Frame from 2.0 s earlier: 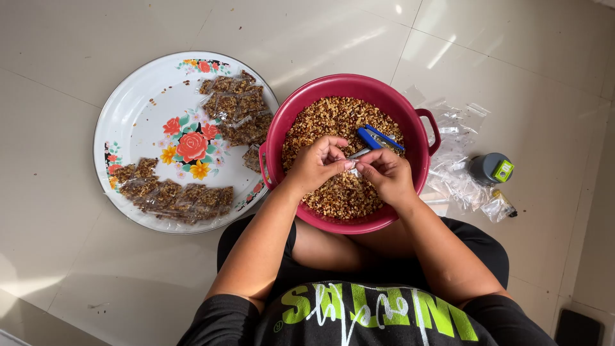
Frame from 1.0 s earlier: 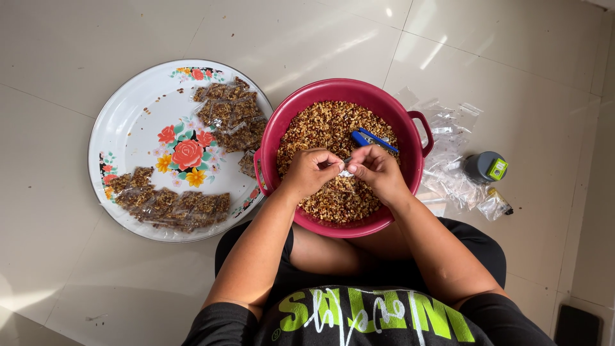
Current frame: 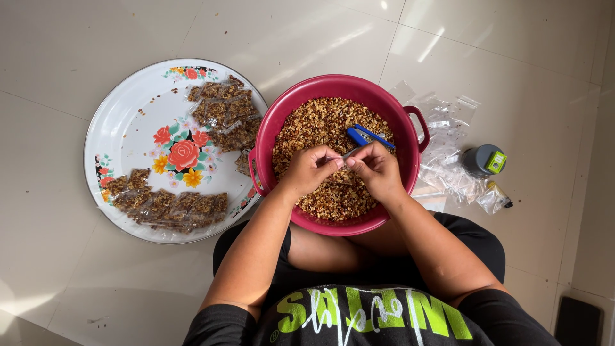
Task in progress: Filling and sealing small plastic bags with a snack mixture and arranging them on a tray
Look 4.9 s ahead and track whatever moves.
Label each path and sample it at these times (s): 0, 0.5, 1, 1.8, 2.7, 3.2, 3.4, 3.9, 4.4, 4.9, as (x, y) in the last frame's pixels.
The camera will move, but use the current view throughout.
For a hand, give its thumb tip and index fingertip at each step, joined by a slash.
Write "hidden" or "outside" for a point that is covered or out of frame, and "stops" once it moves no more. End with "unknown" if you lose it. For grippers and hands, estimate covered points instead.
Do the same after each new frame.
blue stapler: (368, 136) (368, 136) (365, 131) (361, 142) (357, 144) (358, 144) (358, 144) (362, 141) (378, 133) (366, 142)
left hand: (341, 160)/(342, 159) (333, 153)/(337, 150) (332, 159)/(333, 154) (339, 167)/(335, 158) (349, 174)/(345, 160) (348, 173)/(345, 160) (348, 172)/(345, 160) (349, 170)/(346, 157) (344, 163)/(342, 162) (342, 162)/(344, 158)
right hand: (348, 160)/(355, 160) (361, 144)/(369, 155) (363, 147)/(376, 128) (350, 147)/(356, 144) (346, 153)/(352, 146) (346, 152)/(352, 143) (346, 152)/(353, 143) (350, 149)/(357, 143) (377, 131)/(371, 129) (359, 147)/(362, 140)

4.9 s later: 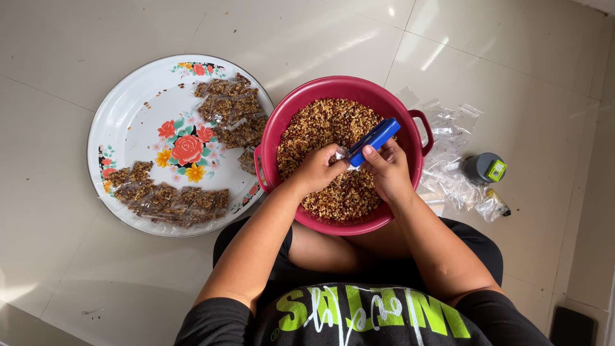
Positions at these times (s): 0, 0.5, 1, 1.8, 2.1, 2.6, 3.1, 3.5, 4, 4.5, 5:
left hand: (348, 161)/(349, 158) (345, 156)/(346, 154) (347, 158)/(346, 156) (357, 174)/(352, 163) (357, 173)/(351, 163) (357, 174)/(352, 164) (356, 172)/(351, 163) (354, 167)/(347, 165) (360, 178)/(355, 156) (358, 177)/(353, 167) (356, 175)/(352, 167)

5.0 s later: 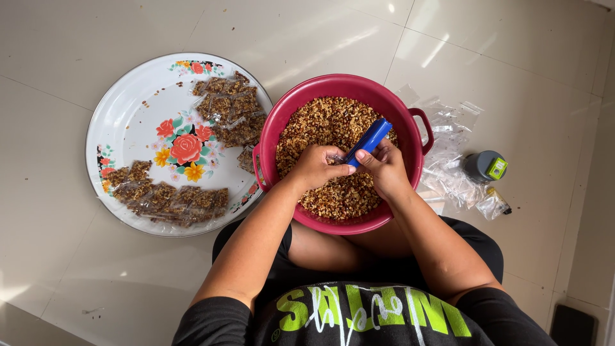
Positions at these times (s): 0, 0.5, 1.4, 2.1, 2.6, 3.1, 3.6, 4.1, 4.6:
small clear bag of snack mix: (338, 160) (337, 158) (341, 153) (342, 145) (347, 146) (350, 149) (348, 146) (354, 143) (346, 143)
left hand: (355, 174)/(351, 166) (353, 170)/(350, 162) (346, 170)/(346, 155) (343, 157)/(346, 135) (345, 156)/(347, 144) (346, 156)/(345, 156) (343, 146)/(344, 148) (347, 150)/(343, 140) (349, 155)/(349, 146)
right hand: (357, 150)/(361, 145) (356, 149)/(360, 143) (370, 138)/(370, 136) (370, 154)/(373, 138) (348, 161)/(359, 160) (348, 155)/(354, 155) (349, 157)/(356, 157) (363, 148)/(365, 153) (351, 154)/(363, 140)

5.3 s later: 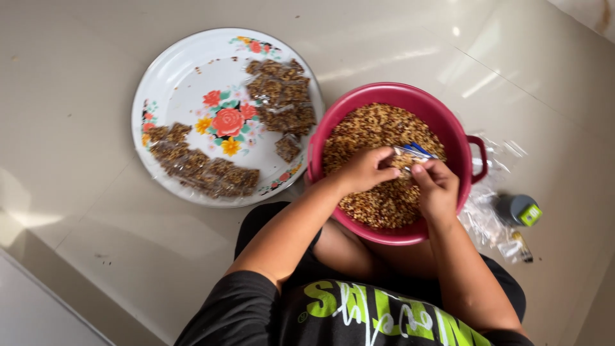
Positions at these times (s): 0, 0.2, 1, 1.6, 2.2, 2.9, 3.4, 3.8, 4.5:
small clear bag of snack mix: (403, 161) (410, 156) (270, 89) (259, 87) stops
small clear bag of snack mix: (179, 133) (179, 133) (179, 133) (179, 133) (179, 133) (184, 128) (254, 105) (396, 182) (404, 176)
metal spoon: hidden hidden (391, 169) (389, 169) (387, 169) (390, 168) (385, 169) (414, 168) (414, 168)
left hand: (401, 172)/(400, 162) (399, 165)/(400, 153) (264, 83)/(263, 76) (279, 85)/(282, 82) (175, 148)/(175, 142) (178, 135)/(176, 132) (239, 109)/(252, 102) (389, 179)/(402, 169) (399, 171)/(403, 166)
right hand: (411, 166)/(414, 169) (441, 165)/(434, 156) (418, 172)/(415, 163) (416, 169)/(415, 162) (410, 168)/(410, 162) (410, 168)/(410, 162) (404, 170)/(403, 164) (387, 189)/(394, 170) (397, 181)/(402, 171)

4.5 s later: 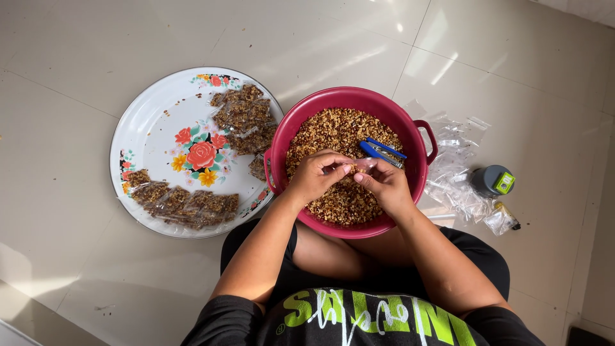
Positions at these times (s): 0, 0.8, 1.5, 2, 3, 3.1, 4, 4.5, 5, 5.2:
right hand: (354, 176)/(356, 166) (353, 170)/(354, 167) (362, 168)/(364, 165) (363, 168)/(363, 155) (367, 164)/(363, 165) (371, 169)/(364, 167) (357, 167)/(359, 168) (361, 169)/(365, 171) (362, 166)/(371, 170) (367, 161)/(377, 168)

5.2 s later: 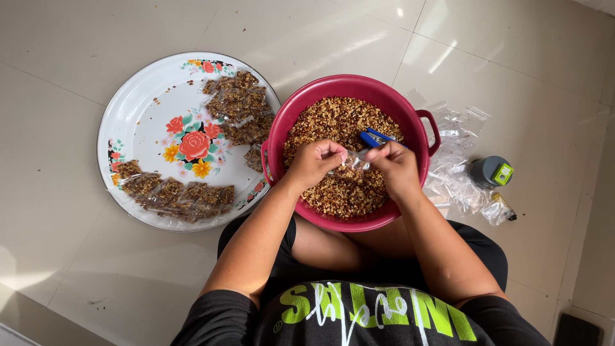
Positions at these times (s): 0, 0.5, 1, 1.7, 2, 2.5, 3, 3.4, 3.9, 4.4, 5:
small clear bag of snack mix: (354, 163) (355, 166) (357, 170) (361, 173) (360, 176) (360, 177) (361, 177) (354, 169) (346, 160) stops
left hand: (344, 157)/(346, 153) (344, 160)/(349, 155) (348, 165)/(346, 155) (352, 168)/(347, 147) (360, 169)/(357, 155) (358, 171)/(357, 157) (359, 169)/(358, 154) (359, 173)/(352, 163) (356, 170)/(350, 161) (364, 175)/(355, 145) (359, 173)/(354, 157)
right hand: (367, 152)/(376, 159) (377, 158)/(389, 133) (374, 143)/(374, 141) (361, 149)/(365, 141) (355, 151)/(361, 144) (354, 155)/(360, 146) (355, 153)/(363, 146) (365, 145)/(366, 142) (367, 146)/(369, 140) (365, 150)/(370, 142) (359, 157)/(367, 148)

